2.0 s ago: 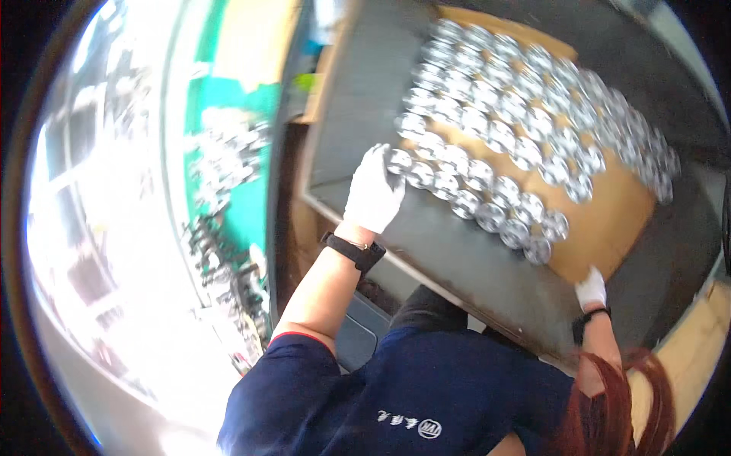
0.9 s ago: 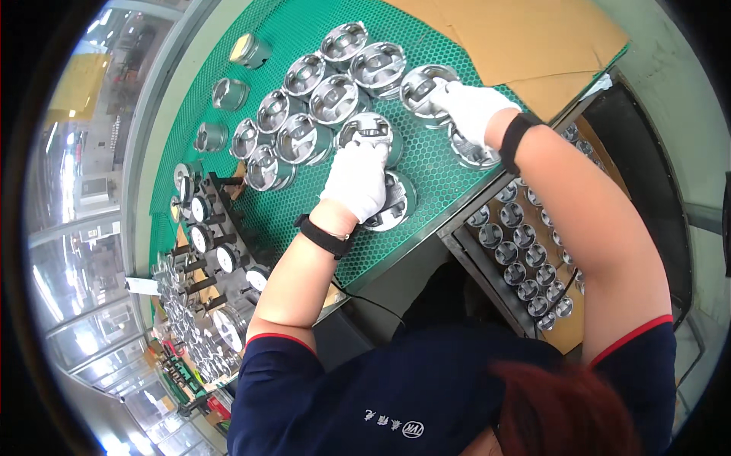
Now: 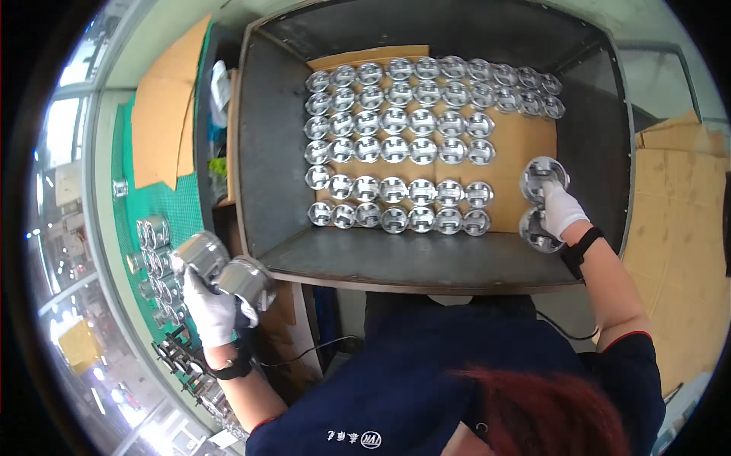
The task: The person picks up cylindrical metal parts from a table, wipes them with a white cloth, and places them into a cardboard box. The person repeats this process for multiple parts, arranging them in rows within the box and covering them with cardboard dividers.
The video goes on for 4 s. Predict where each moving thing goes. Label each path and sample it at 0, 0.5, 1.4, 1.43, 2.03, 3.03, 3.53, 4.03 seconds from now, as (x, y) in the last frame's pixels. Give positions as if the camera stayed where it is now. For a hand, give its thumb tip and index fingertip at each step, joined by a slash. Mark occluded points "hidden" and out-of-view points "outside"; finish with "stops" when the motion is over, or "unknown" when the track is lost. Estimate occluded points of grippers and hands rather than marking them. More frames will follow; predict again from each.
pair of silver pistons: (223, 271) (522, 193) (498, 144) stops
pair of silver pistons: (544, 204) (564, 203) (524, 147) stops
pair of silver pistons: (150, 232) (150, 232) (150, 232) (150, 232) (150, 232) (150, 232) (159, 225) (181, 231)
left hand: (218, 284)/(192, 261) (522, 195)/(518, 171) (499, 146)/(499, 135) (499, 146)/(500, 134) (421, 212)/(404, 190) (166, 249)/(161, 247) (160, 249)/(158, 248) (159, 243)/(154, 244)
right hand: (547, 211)/(543, 191) (570, 191)/(564, 193) (528, 146)/(525, 141) (528, 147)/(524, 141) (546, 227)/(546, 218) (202, 187)/(193, 181) (154, 225)/(151, 226) (191, 234)/(167, 222)

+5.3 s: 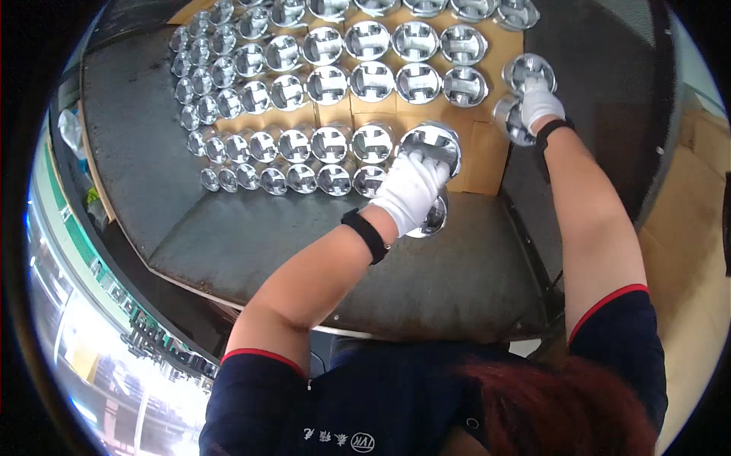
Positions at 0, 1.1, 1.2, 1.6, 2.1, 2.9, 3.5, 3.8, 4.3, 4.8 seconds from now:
pair of silver pistons: (427, 180) (413, 163) stops
pair of silver pistons: (524, 99) (511, 80) stops
pair of silver pistons: hidden hidden hidden hidden (121, 308) (126, 296) (130, 298) (127, 291) (231, 281) (463, 176)
pair of silver pistons: (109, 290) (109, 290) (109, 290) (109, 290) (109, 290) (115, 279) (92, 276) (435, 305) (524, 197) (509, 174)
left hand: (427, 186)/(435, 166) (335, 179)/(316, 155) (256, 198)/(238, 186) (154, 327)/(142, 324) (120, 299)/(118, 301) (126, 291)/(119, 288) (121, 290)/(123, 284) (123, 294)/(114, 290) (256, 292)/(222, 244) (466, 176)/(471, 163)
right hand: (530, 80)/(533, 82) (482, 168)/(488, 153) (481, 177)/(488, 159) (476, 169)/(483, 154) (160, 175)/(153, 154) (114, 278)/(112, 278) (104, 290)/(84, 268) (425, 285)/(460, 226) (535, 174)/(537, 174) (513, 171)/(512, 163)

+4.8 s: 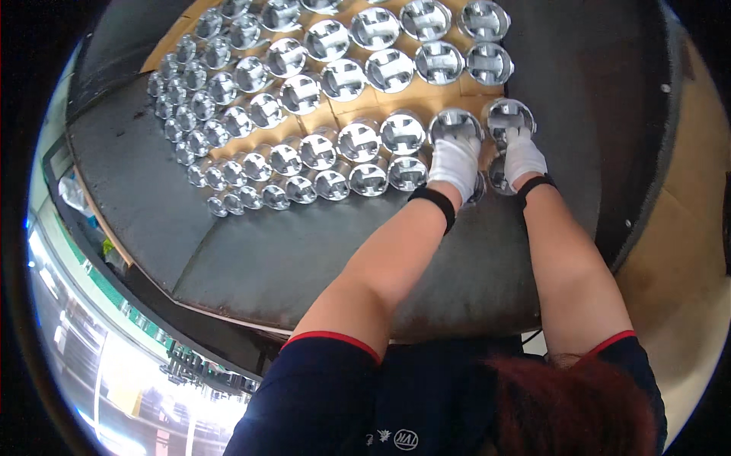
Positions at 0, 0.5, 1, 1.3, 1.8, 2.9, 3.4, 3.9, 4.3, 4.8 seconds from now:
pair of silver pistons: (459, 157) (450, 143) (437, 174) stops
pair of silver pistons: (508, 146) (498, 143) (501, 169) stops
creased cardboard sheet with slit flaps: hidden hidden hidden hidden hidden (395, 402) (395, 402) (395, 402) (385, 403) (387, 432)
stack of flattened cardboard: hidden hidden hidden hidden (414, 433) (431, 398) (429, 383) (428, 365) (414, 398) (413, 405)
small taped cardboard sheet: hidden hidden hidden hidden (421, 432) (437, 395) (429, 377) (428, 359) (408, 394) (407, 403)
left hand: (462, 157)/(465, 143) (460, 155)/(459, 137) (310, 201)/(286, 171) (270, 335)/(237, 324) (400, 394)/(389, 393) (469, 375)/(468, 365) (471, 361)/(477, 351) (476, 354)/(484, 342) (436, 376)/(439, 365) (446, 384)/(447, 375)
right hand: (512, 143)/(510, 134) (501, 151)/(499, 137) (518, 206)/(518, 190) (509, 227)/(505, 209) (480, 158)/(471, 142) (307, 361)/(299, 355) (331, 373)/(329, 370) (350, 358)/(338, 349) (363, 371)/(357, 366) (356, 403)/(352, 395)

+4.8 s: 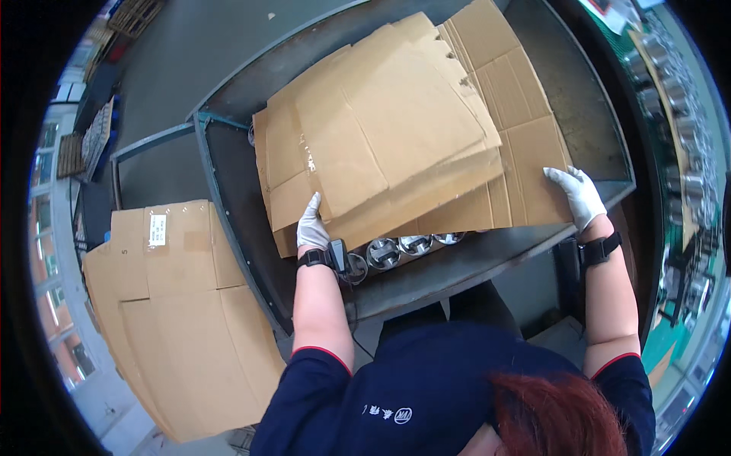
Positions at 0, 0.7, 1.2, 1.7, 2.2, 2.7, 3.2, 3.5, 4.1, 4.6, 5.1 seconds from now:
creased cardboard sheet with slit flaps: (485, 142) (619, 341) (565, 442) outside outside (533, 442) (527, 415) (525, 422) (527, 402) stops
stack of flattened cardboard: (371, 137) (434, 78) hidden hidden hidden hidden hidden hidden hidden hidden outside
small taped cardboard sheet: (386, 120) (444, 48) hidden hidden hidden hidden hidden hidden hidden hidden outside
left hand: (315, 194)/(319, 187) (205, 195)/(232, 159) unknown
right hand: (551, 172)/(548, 171) (590, 436)/(595, 426) outside outside outside (478, 448)/(476, 442) (469, 420)/(467, 416) (467, 427)/(466, 422) (466, 413)/(463, 409) (463, 423)/(464, 418) outside

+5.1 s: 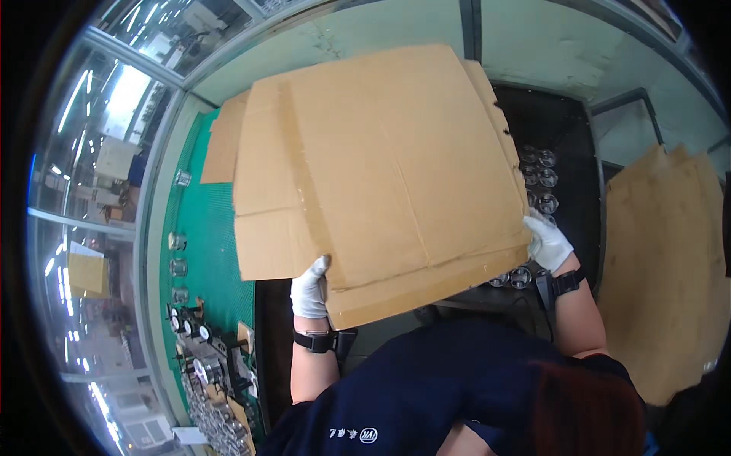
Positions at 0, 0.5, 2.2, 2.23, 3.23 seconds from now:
stack of flattened cardboard: (371, 188) (358, 204) (335, 205) (336, 203) (374, 199)
small taped cardboard sheet: (402, 171) (443, 206) (509, 187) (510, 187) (520, 183)
left hand: (323, 263)/(319, 241) (322, 290)/(325, 267) (251, 217)/(255, 221) (255, 215)/(259, 219) (281, 217)/(275, 217)
right hand: (530, 216)/(514, 205) (511, 263)/(506, 254) (530, 225)/(527, 227) (531, 224)/(528, 225) (537, 218)/(535, 220)

